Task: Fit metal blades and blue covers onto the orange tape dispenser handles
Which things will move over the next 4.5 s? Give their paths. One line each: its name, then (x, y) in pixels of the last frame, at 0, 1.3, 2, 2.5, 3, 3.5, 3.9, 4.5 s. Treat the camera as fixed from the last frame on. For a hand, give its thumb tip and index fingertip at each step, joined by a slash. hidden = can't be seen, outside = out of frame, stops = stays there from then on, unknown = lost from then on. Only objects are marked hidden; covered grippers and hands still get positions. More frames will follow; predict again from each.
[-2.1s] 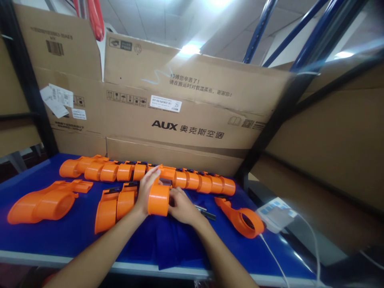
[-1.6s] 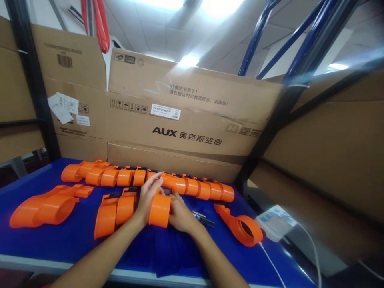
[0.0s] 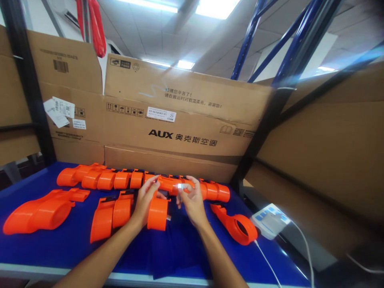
orange tape dispenser: (158, 208) (164, 208) (153, 202) (145, 198) (150, 201) (165, 211) (167, 216) (160, 214)
silver metal blade: (182, 186) (172, 179) (159, 174) (151, 170) (157, 173) (166, 179) hidden hidden
dark plastic blade cover: hidden hidden hidden hidden hidden (181, 183) (172, 186) (166, 182)
right hand: (179, 188)/(186, 178) (185, 187)/(181, 181) (168, 200)/(161, 189) (157, 212)/(152, 213) (166, 203)/(162, 200) (183, 186)/(185, 180) (177, 189)/(177, 184) (188, 192)/(187, 199)

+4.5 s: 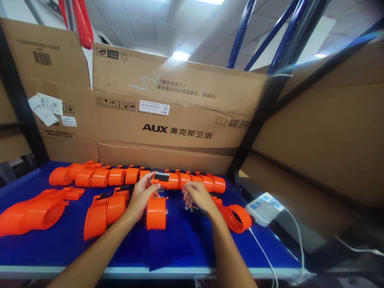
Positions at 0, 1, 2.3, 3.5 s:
orange tape dispenser: (157, 208) (154, 200) (159, 211) (160, 211)
dark plastic blade cover: (161, 177) (152, 172) (162, 181) (162, 180)
small blue film strip: hidden (173, 202) (173, 181) (167, 186)
left hand: (160, 183)/(157, 173) (152, 180)/(148, 169) (161, 184)/(156, 174) (162, 184)/(158, 175)
right hand: (184, 186)/(184, 192) (170, 207)/(171, 199) (173, 184)/(175, 185) (171, 189)/(173, 193)

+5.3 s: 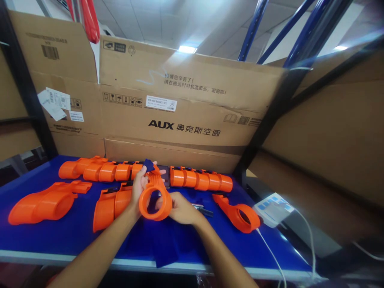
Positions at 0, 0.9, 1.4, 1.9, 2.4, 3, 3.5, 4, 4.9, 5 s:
orange tape dispenser: (155, 196) (177, 201) (178, 194) (173, 194) (166, 186) (166, 186) (182, 183) (131, 183) (84, 202) (84, 202)
dark plastic blade cover: hidden hidden hidden hidden hidden hidden (192, 159) (147, 158) hidden hidden
blue film sheet: hidden hidden (176, 179) (179, 183) (176, 188) (175, 187) (192, 167) (149, 163) hidden hidden
left hand: (147, 166)/(156, 162) (167, 178)/(168, 173) (168, 181)/(166, 169) (166, 180)/(163, 165) (168, 180)/(163, 172) (167, 180)/(162, 170) (177, 199)/(180, 174) (129, 193)/(136, 170) (72, 216)/(88, 188) (72, 208)/(86, 185)

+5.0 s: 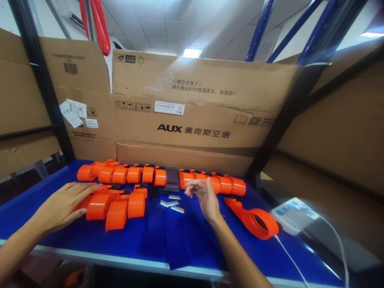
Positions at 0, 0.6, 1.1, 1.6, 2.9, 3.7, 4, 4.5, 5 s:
orange tape dispenser: (80, 202) (98, 177) (176, 193) (180, 213) (172, 213) (170, 212) (170, 210) (170, 212) (175, 217)
silver metal blade: hidden hidden hidden hidden (190, 179) (188, 181) (187, 182) (187, 182) (182, 181)
left hand: (90, 208)/(101, 187) (101, 191)/(107, 182) (182, 225)/(190, 210) (187, 188)/(190, 184) (171, 181)/(171, 174) (171, 181)/(171, 175) (170, 181)/(170, 175) (171, 182)/(170, 174) (174, 185)/(172, 174)
right hand: (208, 178)/(187, 186) (194, 179)/(183, 188) (185, 182)/(180, 184) (193, 177)/(185, 177) (196, 179)/(195, 180) (192, 182)/(192, 179) (190, 183)/(191, 183) (190, 184)/(190, 181) (188, 185)/(188, 181)

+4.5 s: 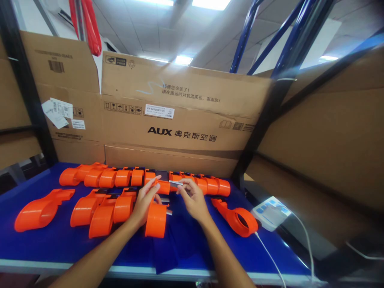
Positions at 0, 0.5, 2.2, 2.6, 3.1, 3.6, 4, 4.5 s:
orange tape dispenser: (157, 214) (161, 218) (148, 206) (162, 215) (163, 219) (157, 215) stops
silver metal blade: (176, 183) (171, 182) (155, 174) (164, 181) hidden hidden hidden hidden
dark plastic blade cover: hidden hidden hidden (177, 179) (166, 186) (161, 183) stops
left hand: (159, 183)/(159, 176) (162, 186)/(161, 176) (149, 176)/(154, 173) (165, 187)/(161, 175) (167, 194)/(164, 177) (162, 188)/(159, 177) stops
right hand: (178, 185)/(179, 182) (177, 187)/(177, 182) (161, 211)/(162, 208) (180, 185)/(181, 179) (174, 190)/(171, 184) (195, 196)/(194, 197) (186, 200)/(184, 198) (173, 208)/(173, 202)

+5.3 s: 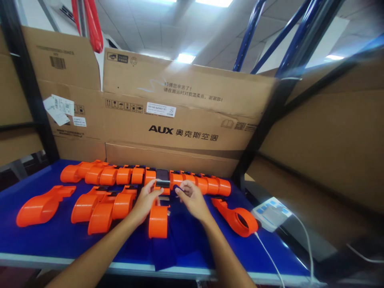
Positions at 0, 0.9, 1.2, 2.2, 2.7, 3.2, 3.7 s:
orange tape dispenser: (158, 215) (161, 216) (161, 215) (162, 217) (160, 232) (162, 224) (151, 203)
small blue film strip: (176, 188) (177, 184) (172, 188) (170, 191) (172, 194) (170, 191) (143, 172)
left hand: (164, 187)/(161, 179) (165, 187)/(163, 179) (165, 187)/(162, 179) (167, 189)/(164, 178) (172, 197)/(169, 178) (171, 192)/(174, 185) (142, 173)/(157, 176)
right hand: (176, 188)/(181, 189) (179, 187)/(178, 187) (176, 190)/(175, 189) (172, 194)/(175, 199) (182, 190)/(173, 184) (174, 189)/(179, 189) (159, 208)/(160, 213)

